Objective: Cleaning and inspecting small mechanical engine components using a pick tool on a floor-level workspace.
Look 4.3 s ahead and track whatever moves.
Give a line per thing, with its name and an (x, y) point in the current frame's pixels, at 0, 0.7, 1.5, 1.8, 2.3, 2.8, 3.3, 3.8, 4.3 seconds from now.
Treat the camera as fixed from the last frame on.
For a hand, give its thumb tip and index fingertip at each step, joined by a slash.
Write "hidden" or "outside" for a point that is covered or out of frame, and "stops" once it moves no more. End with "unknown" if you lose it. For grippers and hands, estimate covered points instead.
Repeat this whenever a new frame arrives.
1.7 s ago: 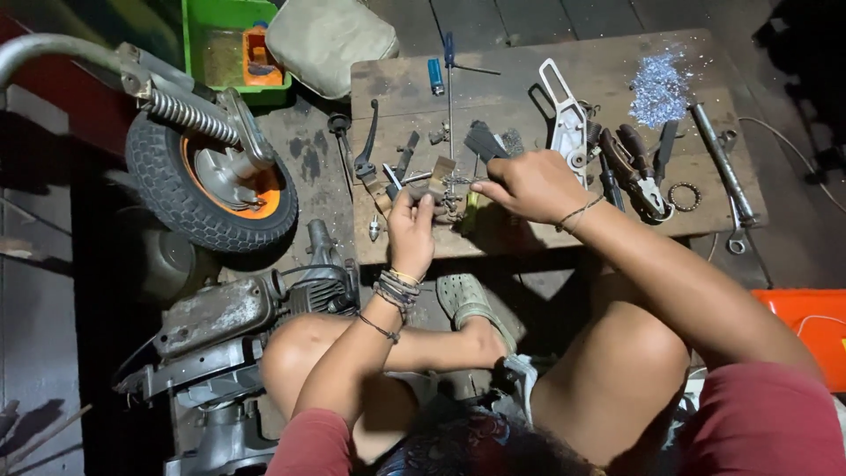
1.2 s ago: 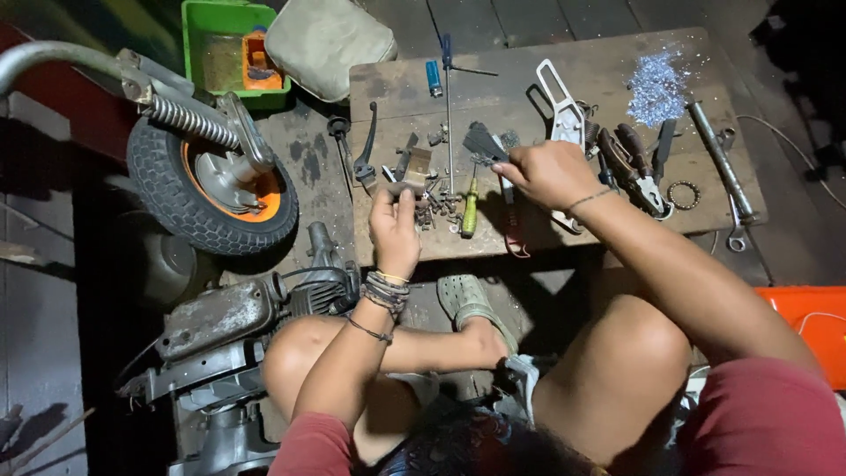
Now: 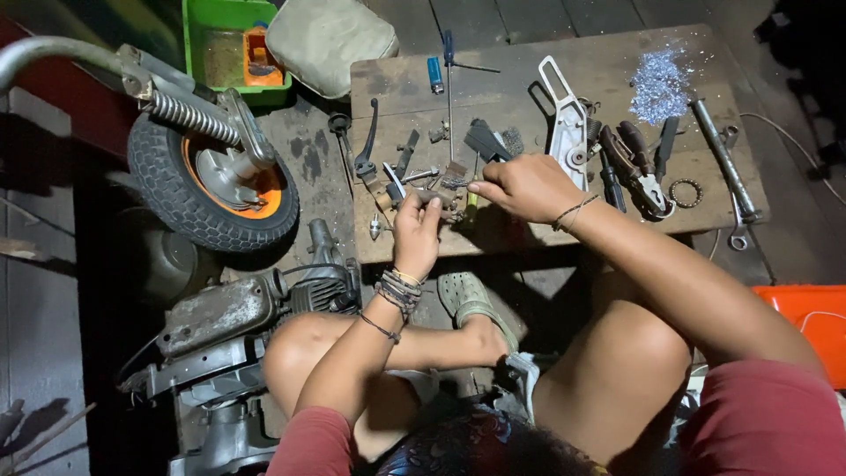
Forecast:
small rusty metal bracket: (446, 184) (408, 172) (430, 177) (430, 177) (436, 189) (438, 189) (441, 184) (429, 182) (434, 182)
small thin metal pick tool: (459, 184) (475, 163) (463, 169) (458, 177) (485, 142) (469, 175) (455, 195) (479, 165) (466, 160)
left hand: (440, 203)/(447, 204) (402, 191)/(410, 188) (420, 194)/(427, 191) (427, 197)/(431, 196) (431, 200)/(437, 201) (432, 200)/(440, 208) (434, 200)/(438, 210) (427, 204)/(429, 203) (428, 200)/(430, 211)
right hand: (476, 185)/(504, 193) (488, 171)/(515, 177) (480, 173)/(512, 183) (469, 178)/(496, 189) (490, 157)/(517, 164) (482, 176)/(506, 180) (474, 198)/(493, 197) (494, 169)/(501, 176) (492, 166)/(501, 170)

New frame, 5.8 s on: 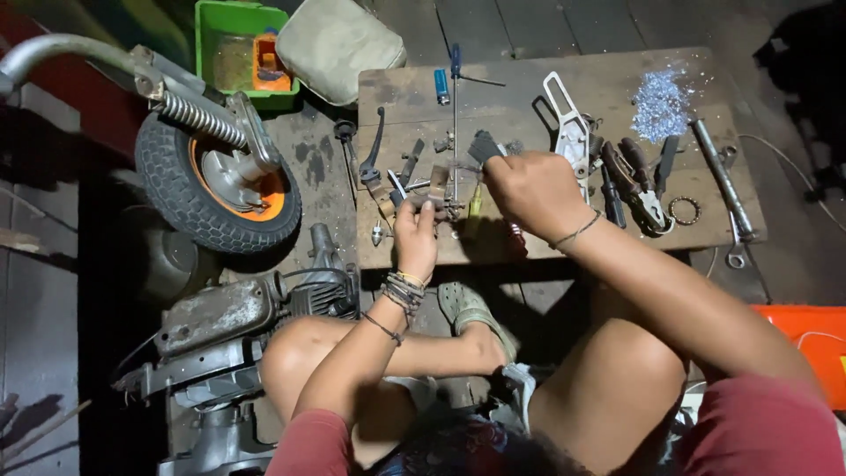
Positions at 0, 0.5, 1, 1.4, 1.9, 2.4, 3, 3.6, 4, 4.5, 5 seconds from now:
small thin metal pick tool: (472, 168) (473, 185) (460, 197) (468, 175) (459, 196) (457, 190) (497, 144) (470, 181) (480, 172) (466, 190) (463, 193)
left hand: (427, 199)/(434, 201) (432, 205)/(437, 204) (434, 204)/(439, 203) (423, 205)/(429, 202) (432, 202)/(436, 204) (440, 207)/(445, 208) (444, 210)/(447, 213) (440, 206)/(442, 208) (433, 200)/(440, 200) (443, 207)/(448, 210) (438, 202)/(446, 206)
right hand: (495, 170)/(505, 179) (493, 197)/(495, 193) (485, 198)/(488, 201) (490, 177)/(492, 180) (481, 195)/(488, 200) (483, 196)/(487, 198) (524, 154)/(527, 156) (497, 193)/(493, 186) (501, 187)/(505, 187) (494, 196)/(497, 198) (492, 199)/(498, 197)

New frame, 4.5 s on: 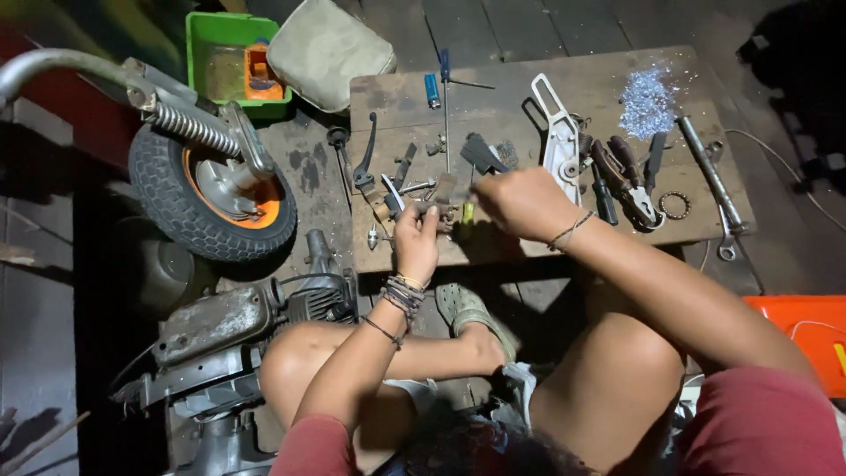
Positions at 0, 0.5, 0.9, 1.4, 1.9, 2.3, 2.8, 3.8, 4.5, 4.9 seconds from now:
small thin metal pick tool: (461, 194) (459, 198) (465, 188) (462, 189) (499, 154) (473, 186) (491, 158) (488, 143) (464, 183) (475, 175)
left hand: (439, 212)/(444, 215) (433, 207)/(442, 210) (434, 206)/(439, 211) (432, 205)/(437, 209) (430, 204)/(437, 206) (433, 205)/(437, 205) (429, 205)/(433, 203) (425, 207)/(427, 201) stops
right hand: (489, 200)/(492, 202) (487, 203)/(493, 201) (486, 196)/(494, 198) (487, 196)/(488, 189) (522, 167)/(520, 156) (495, 197)/(489, 185) (508, 166)/(509, 157) (507, 152)/(509, 142) (475, 188)/(484, 195) (495, 191)/(492, 179)

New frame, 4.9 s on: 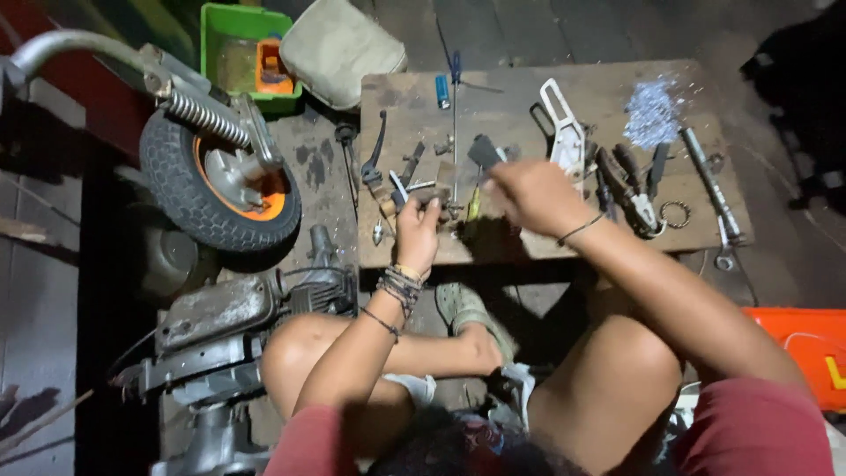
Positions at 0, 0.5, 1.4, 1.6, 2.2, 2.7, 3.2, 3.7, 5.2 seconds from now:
small rusty metal bracket: (442, 184) (443, 182) (443, 184) (444, 169) (410, 159) (410, 171) (415, 178) (427, 180) (398, 158)
small thin metal pick tool: (481, 177) (460, 195) (480, 198) (495, 149) (469, 146) (497, 192) (480, 181) stops
flat dark abrasive file: (485, 153) (485, 153) (485, 153) (485, 153) (485, 153) (485, 153) (485, 153) (485, 153) (402, 141)
left hand: (435, 202)/(436, 196) (437, 201)/(441, 200) (441, 201)/(443, 198) (434, 187)/(438, 187) (407, 183)/(411, 180) (405, 187)/(408, 183) (412, 190)/(417, 185) (418, 193)/(422, 190) (399, 162)/(404, 164)
right hand: (500, 193)/(498, 181) (486, 196)/(491, 195) (505, 179)/(517, 192) (499, 144)/(502, 143) (498, 173)/(502, 167) (516, 192)/(519, 189) (513, 178)/(521, 167) (518, 182)/(524, 170) (456, 174)/(443, 157)

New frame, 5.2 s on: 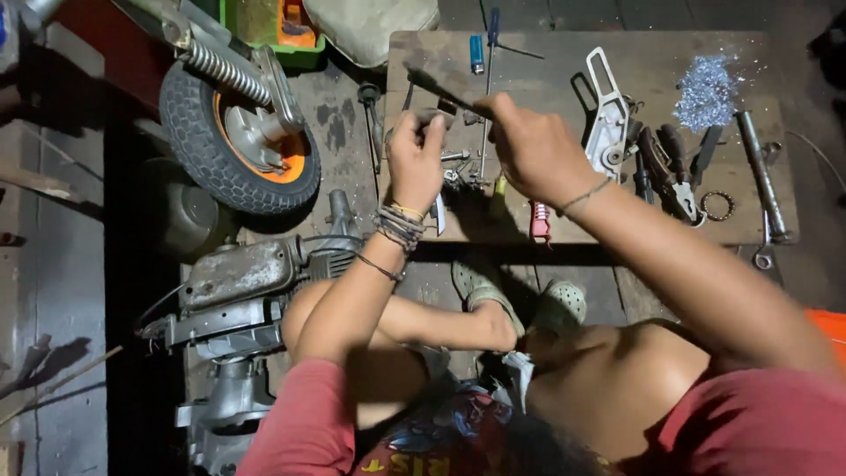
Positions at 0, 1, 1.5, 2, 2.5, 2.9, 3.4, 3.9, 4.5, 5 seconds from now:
small rusty metal bracket: (439, 112) (424, 102) (431, 115) (436, 115) (450, 121) (453, 121) (431, 108) (459, 125) (434, 113) (388, 95)
flat dark abrasive file: (447, 94) (508, 51) (453, 123) (455, 122) (453, 119) (456, 120) (460, 123) (456, 123) (456, 125) (498, 90)
left hand: (440, 117)/(444, 120) (420, 129)/(421, 120) (425, 136)/(430, 138) (430, 139)/(435, 141) (447, 140)/(445, 148) (449, 143)/(449, 149) (427, 131)/(431, 138) (456, 149)/(457, 150) (425, 136)/(430, 141) (388, 121)/(391, 125)
right hand: (503, 135)/(491, 115) (564, 108)/(541, 68) (511, 147)/(490, 125) (508, 154)/(492, 129) (504, 148)/(487, 125) (507, 152)/(495, 133) (508, 149)/(496, 131) (509, 151)/(494, 127) (508, 153)/(493, 133) (539, 119)/(531, 111)

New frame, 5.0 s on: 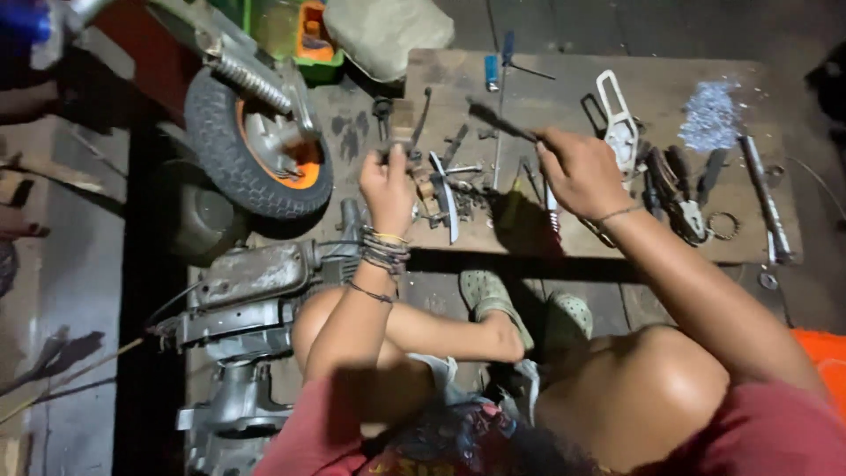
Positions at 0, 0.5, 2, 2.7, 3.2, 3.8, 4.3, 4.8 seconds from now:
small rusty metal bracket: (399, 128) (441, 149) (453, 152) (455, 150) (456, 155) (458, 151) (454, 154) (447, 147)
flat dark abrasive file: (504, 123) (479, 133) (501, 113) (495, 136) (480, 159) (494, 136) (479, 152) (476, 143)
left hand: (399, 152)/(402, 156) (439, 163)/(444, 166) (449, 173)/(452, 177) (450, 173)/(454, 175) (453, 175)/(452, 178) (452, 172)/(450, 174) stops
right hand: (543, 151)/(535, 143) (531, 153)/(512, 137) (529, 169)/(532, 146) (536, 176)/(534, 160) (517, 194)/(511, 177) (539, 173)/(532, 163) (523, 175)/(518, 170) (521, 175)/(518, 174)

